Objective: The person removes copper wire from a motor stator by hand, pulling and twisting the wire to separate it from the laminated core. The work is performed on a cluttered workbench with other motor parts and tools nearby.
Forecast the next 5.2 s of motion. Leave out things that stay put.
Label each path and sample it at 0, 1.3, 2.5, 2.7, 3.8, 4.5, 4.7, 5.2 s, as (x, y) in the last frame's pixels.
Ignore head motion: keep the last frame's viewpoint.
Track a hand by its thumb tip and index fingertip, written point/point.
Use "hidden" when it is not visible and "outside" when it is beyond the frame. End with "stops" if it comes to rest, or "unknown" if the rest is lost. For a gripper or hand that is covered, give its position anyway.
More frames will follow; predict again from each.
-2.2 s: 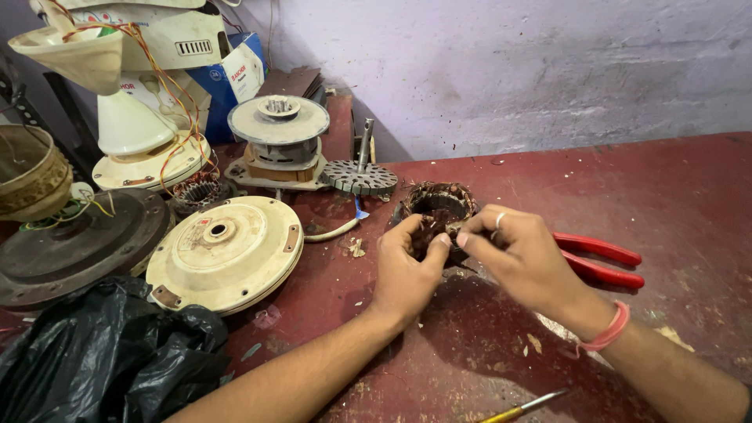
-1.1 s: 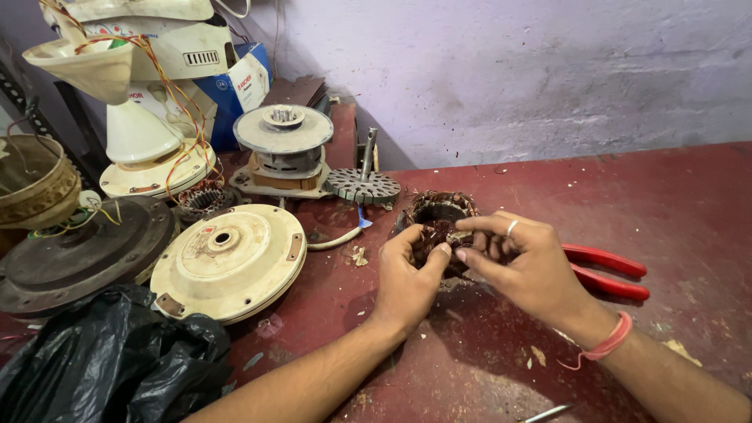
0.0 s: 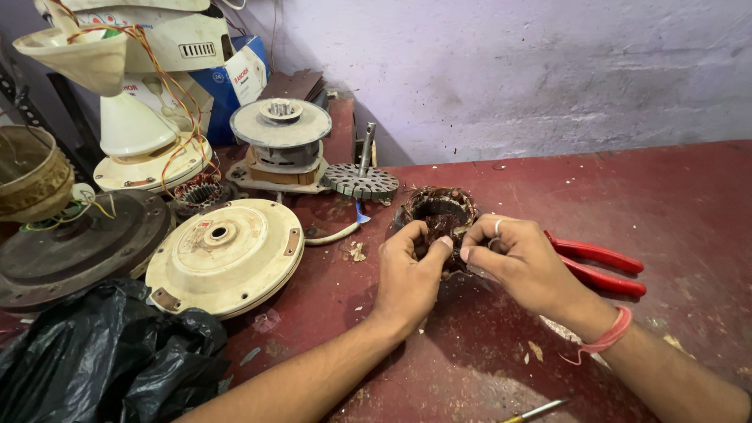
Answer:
bundle of dark copper wire: (437, 237) (437, 236) (435, 234) (435, 236) (448, 253) (450, 257) (441, 241) (453, 258)
left hand: (446, 239)/(449, 248) (450, 238)/(453, 240) (447, 235)/(448, 231) (446, 234)/(447, 231) (463, 254)/(459, 242) (469, 259)/(464, 244) (453, 245)/(452, 241) (472, 260)/(468, 245)
right hand: (465, 251)/(466, 256) (475, 234)/(466, 234) (486, 244)/(469, 232) (488, 260)/(466, 242) (478, 264)/(472, 271) (486, 259)/(482, 263) (483, 261)/(480, 234) (485, 268)/(482, 275)

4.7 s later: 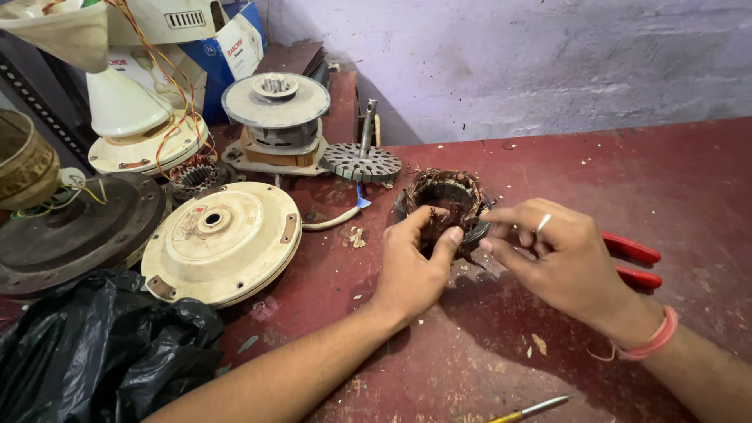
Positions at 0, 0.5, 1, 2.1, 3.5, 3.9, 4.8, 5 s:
bundle of dark copper wire: (445, 226) (457, 243) (452, 234) (447, 233) (462, 230) (455, 227) stops
left hand: (457, 230)/(456, 226) (476, 247)/(472, 230) (469, 238)/(465, 231) (463, 237)/(464, 230) (469, 238)/(462, 242) (466, 229)/(459, 237) (458, 226)/(457, 234) (459, 224)/(458, 230)
right hand: (488, 246)/(486, 219) (490, 253)/(487, 260) (486, 259)/(491, 250) (501, 242)/(494, 243) (482, 239)/(480, 242) (483, 236)/(479, 246) (479, 245)/(476, 254) (481, 240)/(475, 246)

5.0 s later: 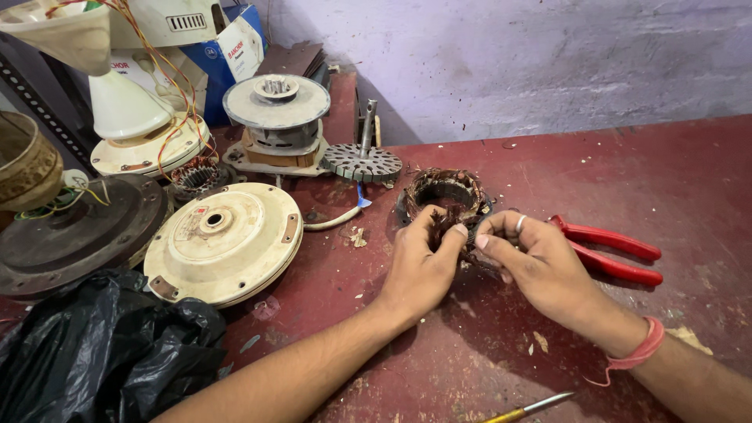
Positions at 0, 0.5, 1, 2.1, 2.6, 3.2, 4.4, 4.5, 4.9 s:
left hand: (460, 224)/(459, 230) (460, 225)/(458, 234) (468, 236)/(468, 245) (457, 224)/(457, 232) (455, 223)/(455, 235) (457, 224)/(458, 232) (466, 233)/(468, 234) (470, 234)/(469, 236) (475, 239)/(473, 242)
right hand: (482, 240)/(476, 245) (494, 232)/(490, 222) (492, 235)/(487, 230) (487, 248)/(478, 216) (487, 250)/(476, 230) (490, 253)/(480, 241) (492, 243)/(480, 223) (495, 235)/(484, 226) (492, 240)/(485, 239)

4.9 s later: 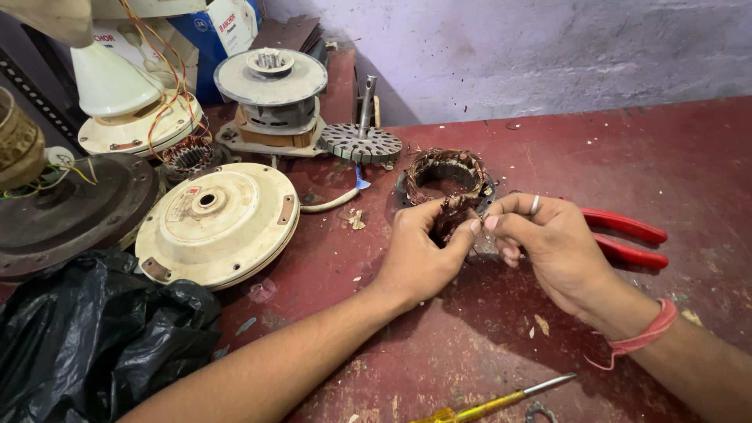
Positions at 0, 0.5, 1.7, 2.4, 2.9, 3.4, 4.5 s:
bundle of dark copper wire: (454, 215) (447, 212) (453, 212) (455, 214) (459, 216) (445, 208) (422, 200)
red-handled cutting pliers: (602, 234) (602, 234) (602, 234) (602, 234) (602, 234) (602, 234) (548, 207)
left hand: (475, 222)/(474, 226) (466, 215)/(468, 215) (472, 216)/(474, 219) (477, 216)/(469, 222) (481, 219)/(481, 215) (465, 205)/(461, 216) (445, 191)/(451, 200)
right hand: (492, 224)/(485, 223) (493, 221)/(482, 222) (483, 231)/(480, 239) (494, 223)/(487, 219) (499, 226)/(491, 228) (491, 219)/(485, 214) (544, 226)/(526, 200)

